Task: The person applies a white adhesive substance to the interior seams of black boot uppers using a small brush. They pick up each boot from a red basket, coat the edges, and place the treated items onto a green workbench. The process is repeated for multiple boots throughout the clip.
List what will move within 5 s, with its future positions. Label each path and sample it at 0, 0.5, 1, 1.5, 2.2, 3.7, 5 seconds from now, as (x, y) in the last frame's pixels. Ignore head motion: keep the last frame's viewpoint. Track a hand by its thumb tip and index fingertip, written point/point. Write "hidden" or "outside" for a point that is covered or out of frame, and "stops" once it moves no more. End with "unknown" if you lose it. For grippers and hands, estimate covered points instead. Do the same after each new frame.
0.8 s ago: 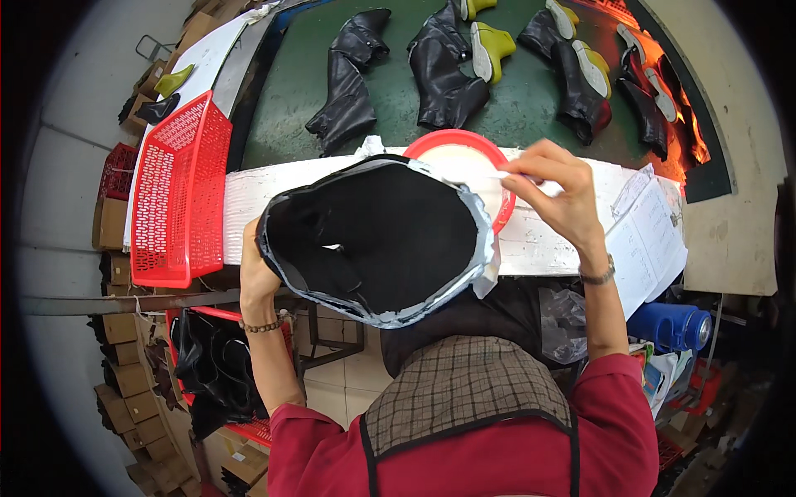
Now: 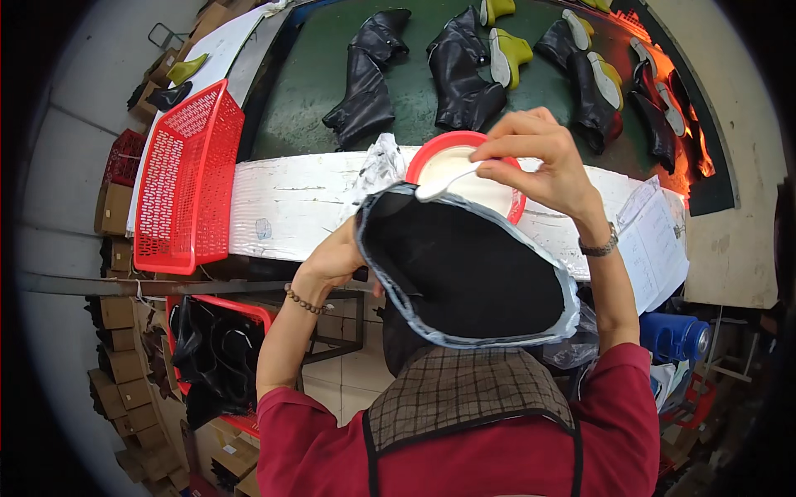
black ankle boot upper: (463, 267) (337, 158) (284, 87) (312, 54) stops
small white glue brush: (453, 180) (559, 162) (515, 212) (548, 209) (546, 186) stops
black ankle boot upper: hidden hidden hidden hidden hidden (204, 403) (163, 336)
left hand: (386, 251)/(394, 214) (328, 212)/(328, 199) (276, 117)/(257, 100) (318, 91)/(321, 84) (202, 356)/(174, 349) (219, 391)/(216, 406) (163, 348)/(156, 352)
right hand: (484, 172)/(483, 159) (572, 156)/(571, 171) (543, 199)/(535, 213) (563, 199)/(557, 213) (561, 184)/(554, 183) (559, 182)/(551, 182) (557, 184)/(550, 190)

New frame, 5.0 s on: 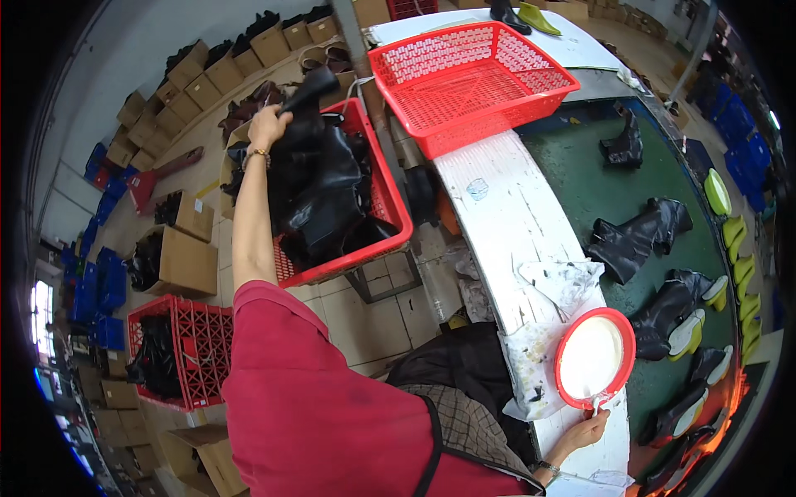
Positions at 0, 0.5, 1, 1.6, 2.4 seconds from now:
small white glue brush: (598, 401) (622, 414) (647, 371) (600, 382) (606, 388)
black ankle boot upper: (302, 112) (323, 89) (525, 383) (529, 346) (574, 349)
left hand: (291, 116)/(281, 109) (297, 82)/(311, 86) (517, 363)/(525, 366) (537, 346)/(543, 337) (594, 339)/(598, 330)
right hand: (605, 413)/(596, 409) (625, 423)/(602, 418) (597, 368)/(601, 362) (604, 393)/(610, 391) (608, 401)/(615, 398)

